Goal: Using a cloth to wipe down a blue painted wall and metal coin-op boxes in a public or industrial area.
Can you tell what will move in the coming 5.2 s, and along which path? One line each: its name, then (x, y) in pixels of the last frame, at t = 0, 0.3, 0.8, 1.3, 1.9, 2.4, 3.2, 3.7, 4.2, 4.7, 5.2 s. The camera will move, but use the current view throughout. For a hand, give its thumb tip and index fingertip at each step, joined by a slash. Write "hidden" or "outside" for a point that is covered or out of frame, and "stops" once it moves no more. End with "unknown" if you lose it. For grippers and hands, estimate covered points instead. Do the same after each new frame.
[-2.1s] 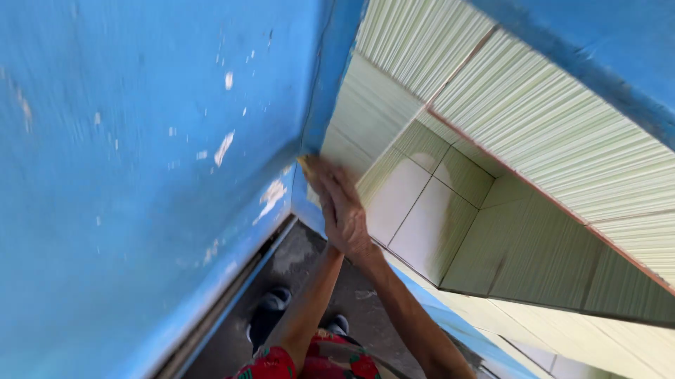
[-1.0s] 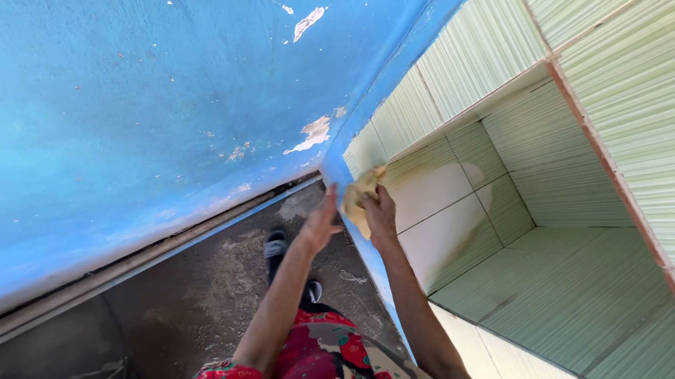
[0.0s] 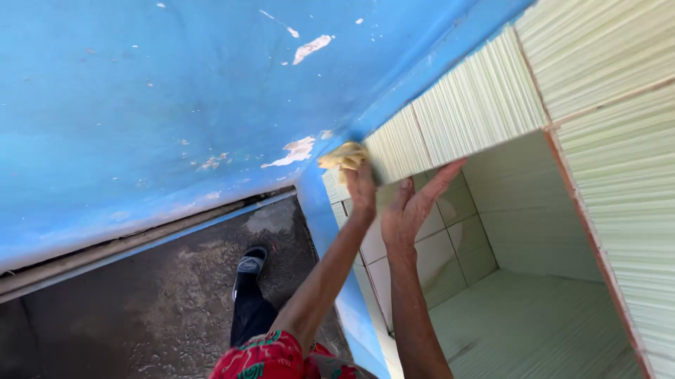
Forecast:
yellow cloth: (344, 158) (391, 136) (331, 168) (334, 190) (413, 247) (538, 264) (545, 223) (516, 204) (496, 191) (491, 216) (501, 196)
left hand: (365, 165)/(360, 158) (404, 165)/(398, 149) (342, 172)/(342, 169) (343, 198)/(343, 195) (411, 234)/(415, 240) (527, 278)/(543, 247) (542, 252)/(569, 234) (519, 239)/(531, 213) (526, 259)/(543, 242) (502, 250)/(520, 239) (466, 243)/(480, 223)
right hand: (407, 181)/(462, 164) (428, 200)/(464, 169) (431, 188)/(473, 158) (443, 189)/(491, 161) (411, 249)/(422, 232) (550, 287)/(560, 266) (529, 232)/(563, 230) (485, 184)/(495, 183) (511, 201)/(517, 200) (480, 218)/(497, 221) (516, 201)/(521, 193)

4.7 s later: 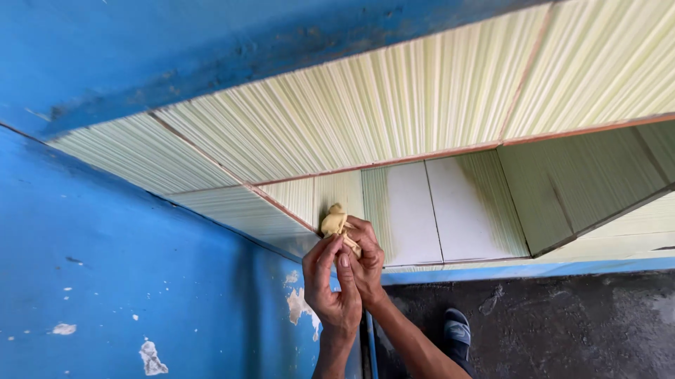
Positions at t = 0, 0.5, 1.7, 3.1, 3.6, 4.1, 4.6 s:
yellow cloth: (335, 222) (333, 183) (488, 217) (437, 188) (430, 188) (409, 206) (464, 233)
left hand: (346, 258)/(338, 239) (351, 259)/(339, 235) (418, 175)/(418, 167) (403, 241)/(400, 217) (387, 231)/(386, 227) (379, 230)/(382, 219) (423, 219)/(429, 218)
right hand: (336, 233)/(340, 218) (339, 172)/(334, 165) (587, 159)/(576, 168) (481, 231)/(478, 213) (475, 224)/(476, 220) (458, 245)/(453, 242) (515, 212)/(509, 206)

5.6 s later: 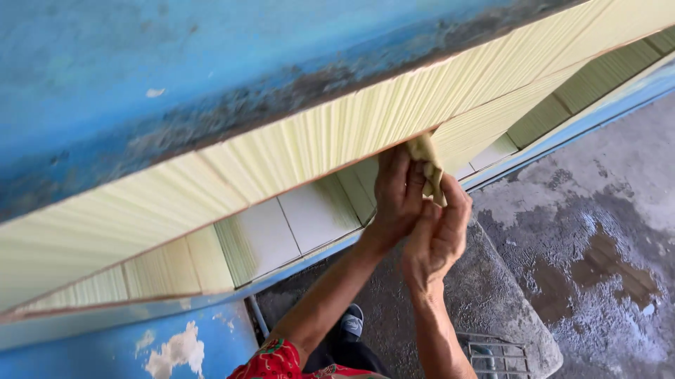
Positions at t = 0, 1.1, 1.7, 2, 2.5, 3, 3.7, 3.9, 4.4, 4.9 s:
yellow cloth: (426, 160) hidden hidden (366, 136) (366, 178) (338, 160) (347, 170) (350, 173) (356, 179) (361, 158)
left hand: (411, 164)/(407, 140) (338, 118)/(347, 99) (311, 98)/(315, 84) (359, 133)/(352, 122) (367, 210)/(349, 189) (358, 168)/(347, 151) (372, 141)/(369, 135) (368, 137)/(367, 133) (338, 171)/(341, 156) (312, 131)/(324, 129)
right hand: (419, 205)/(426, 174) (320, 99)/(324, 76) (285, 86)/(298, 60) (349, 174)/(370, 139) (389, 183)/(383, 188) (381, 192)/(384, 170) (346, 221)/(336, 207) (363, 215)/(356, 203) (385, 218)/(379, 210) (333, 211)/(327, 201)

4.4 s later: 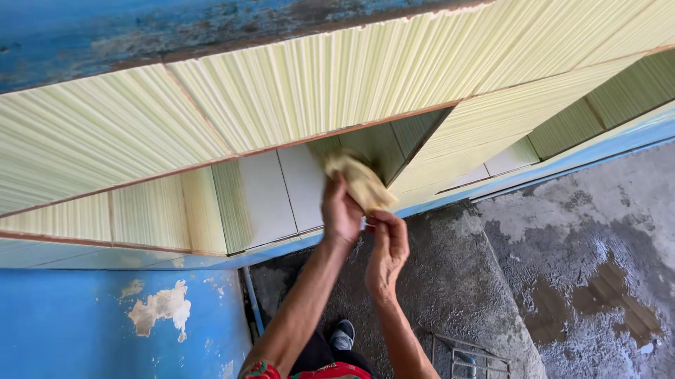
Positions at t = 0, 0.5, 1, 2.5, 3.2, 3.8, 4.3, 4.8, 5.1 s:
yellow cloth: (362, 183) (369, 163) (376, 146) (297, 177) (308, 156) (325, 133) (309, 143) (293, 154) (283, 160)
left hand: (345, 175)/(351, 160) (326, 132)/(338, 131) (365, 155)/(374, 162) (291, 251)/(278, 237) (294, 182)/(291, 163) (307, 152)/(304, 139) unknown
right hand: (384, 224)/(380, 216) (336, 211)/(332, 201) (383, 177)/(371, 162) (330, 225)/(329, 210) (301, 180)/(303, 160) (308, 149)/(308, 136) (318, 142)/(314, 134) (307, 150)/(298, 143) (298, 172)/(288, 166)

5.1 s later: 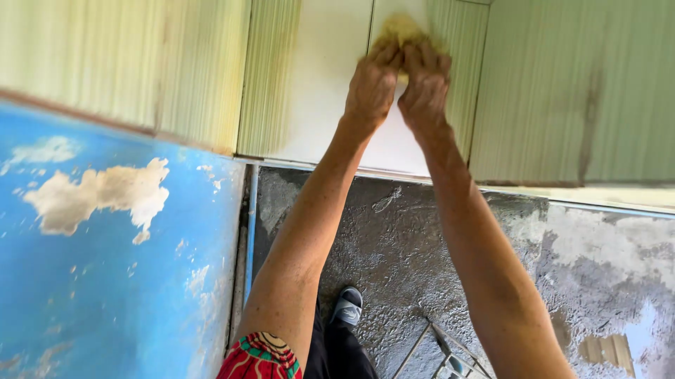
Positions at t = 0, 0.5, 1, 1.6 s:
yellow cloth: (403, 35) (376, 153) (372, 283) (314, 296)
left hand: (393, 68)/(402, 49) (362, 189)/(370, 172) (312, 241)/(320, 219) (331, 273)/(334, 235)
right hand: (415, 69)/(406, 50) (383, 194)/(372, 172) (409, 271)/(362, 263) (417, 285)/(385, 263)

